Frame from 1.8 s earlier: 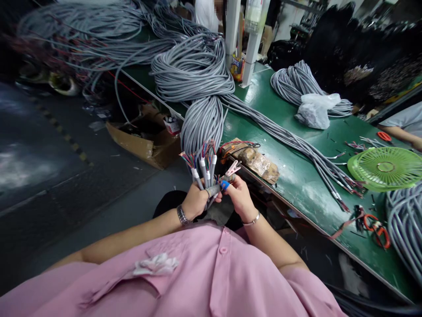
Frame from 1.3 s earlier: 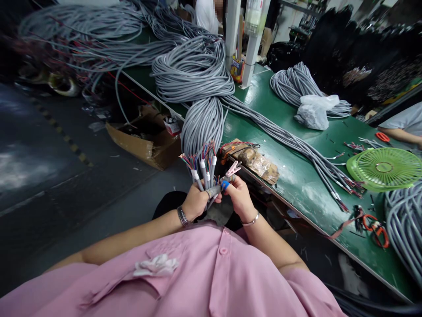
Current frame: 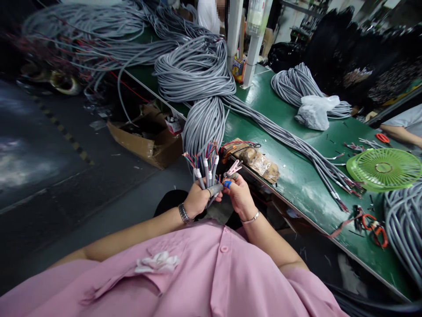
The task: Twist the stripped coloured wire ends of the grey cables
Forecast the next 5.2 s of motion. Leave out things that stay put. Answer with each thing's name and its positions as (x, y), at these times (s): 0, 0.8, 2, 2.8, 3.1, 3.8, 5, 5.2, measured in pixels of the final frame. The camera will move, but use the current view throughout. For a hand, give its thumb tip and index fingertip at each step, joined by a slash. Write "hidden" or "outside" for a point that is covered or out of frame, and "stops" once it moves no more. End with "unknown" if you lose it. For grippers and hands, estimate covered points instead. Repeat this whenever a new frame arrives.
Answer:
right hand: (225, 183)/(228, 178) (225, 184)/(227, 176) (226, 183)/(229, 179) (231, 179)/(233, 175) (227, 181)/(229, 176) (225, 182)/(228, 180) (242, 166)/(232, 172) (243, 162)/(232, 167)

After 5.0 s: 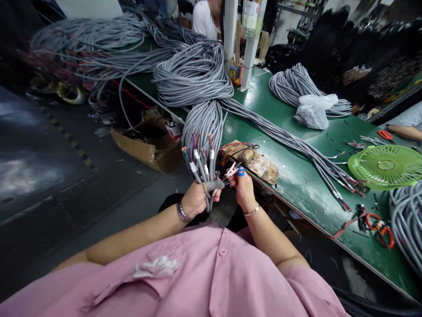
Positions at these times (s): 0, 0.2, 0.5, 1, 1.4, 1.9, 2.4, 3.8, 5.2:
bunch of grey cables with stripped coloured ends: (203, 168) (206, 169) (208, 169) (208, 170) (202, 172) (207, 181) (202, 175) (204, 171) (198, 170)
left hand: (221, 183)/(221, 184) (223, 184)/(223, 184) (225, 183)/(224, 185) (224, 183)/(222, 185) (221, 186)/(220, 186) (223, 196)/(221, 198) (220, 188)/(220, 186) (226, 180)/(225, 179) (218, 180)/(218, 181)
right hand: (240, 168)/(230, 173) (241, 164)/(230, 169) (240, 163)/(231, 167) (241, 164)/(231, 167) (238, 179)/(227, 183) (225, 190)/(226, 189) (225, 186)/(227, 187) (242, 163)/(228, 169) (241, 168)/(235, 174)

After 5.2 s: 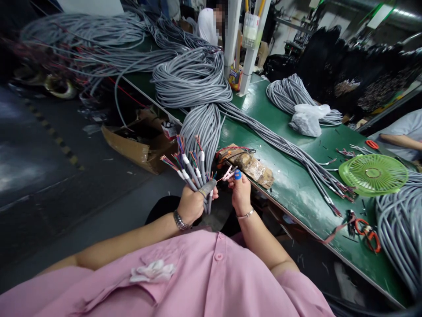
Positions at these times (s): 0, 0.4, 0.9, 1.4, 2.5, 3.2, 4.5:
bunch of grey cables with stripped coloured ends: (194, 173) (198, 173) (194, 176) (189, 189) (159, 184) (143, 172) (194, 186)
left hand: (214, 183)/(214, 184) (218, 183)/(216, 184) (215, 187)/(214, 188) (204, 201)/(213, 202) (172, 188)/(191, 192) (170, 189)/(180, 185) (210, 202)/(207, 205)
right hand: (237, 172)/(231, 177) (237, 167)/(229, 170) (245, 173)/(232, 176) (227, 193)/(222, 192) (196, 214)/(193, 206) (221, 204)/(215, 201) (209, 199)/(211, 196)

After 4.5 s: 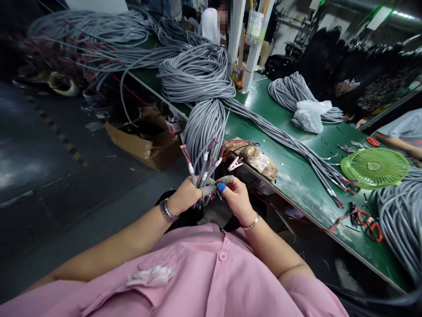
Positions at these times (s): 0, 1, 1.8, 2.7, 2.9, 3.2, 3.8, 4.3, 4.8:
bunch of grey cables with stripped coloured ends: (203, 173) (204, 168) (201, 166) (207, 169) (205, 169) (203, 169) (202, 167) (204, 164) (216, 163)
left hand: (218, 189)/(215, 192) (221, 183)/(216, 188) (219, 179)/(214, 184) (222, 183)/(217, 187) (220, 182)/(216, 185) (219, 182)/(215, 185) (219, 180)/(216, 183) (218, 178)/(214, 183) (228, 175)/(223, 178)
right hand: (218, 185)/(219, 183) (221, 178)/(223, 179) (223, 180)/(224, 182) (224, 178)/(226, 180) (224, 177)/(224, 179) (223, 178)/(223, 179) (223, 178)/(224, 179) (246, 168)/(236, 173) (246, 161)/(233, 166)

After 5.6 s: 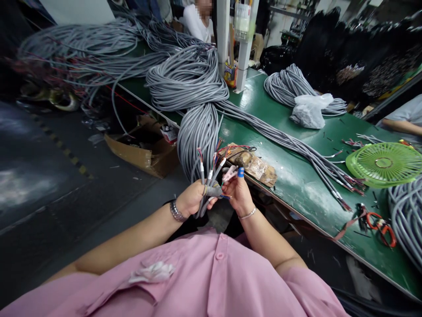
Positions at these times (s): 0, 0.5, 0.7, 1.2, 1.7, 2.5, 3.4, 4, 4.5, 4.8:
bunch of grey cables with stripped coloured ends: (208, 178) (205, 179) (204, 177) (204, 178) (207, 185) (206, 185) (203, 176) (201, 180) (203, 185) (205, 185)
left hand: (221, 192)/(218, 195) (221, 191)/(216, 196) (221, 189)/(217, 194) (221, 189)/(217, 195) (222, 202)/(217, 206) (220, 201)/(216, 205) (221, 187)/(218, 192) (219, 191)/(216, 195) (221, 197)/(217, 200) (220, 198)/(217, 201)
right hand: (242, 168)/(229, 174) (238, 169)/(227, 174) (238, 167)/(228, 172) (241, 168)/(228, 173) (221, 196)/(224, 194) (224, 195)/(224, 194) (236, 167)/(227, 174) (242, 169)/(226, 177) (222, 192)/(223, 191) (221, 191)/(223, 192)

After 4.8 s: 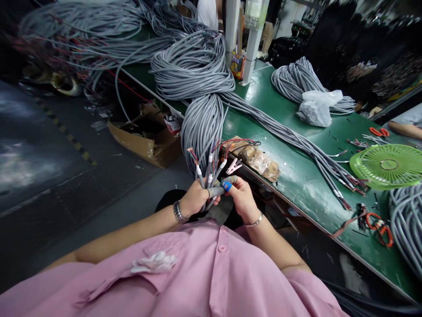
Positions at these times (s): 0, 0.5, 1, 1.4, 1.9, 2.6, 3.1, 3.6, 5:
bunch of grey cables with stripped coloured ends: (208, 176) (203, 170) (209, 167) (208, 168) stops
left hand: (223, 190)/(220, 193) (221, 183)/(218, 187) (226, 181)/(223, 186) stops
right hand: (225, 183)/(226, 184) (241, 171)/(231, 176) (243, 160)/(231, 164) (246, 160)/(231, 164) (242, 165)/(234, 170) (247, 164)/(231, 168) (241, 162)/(230, 166) stops

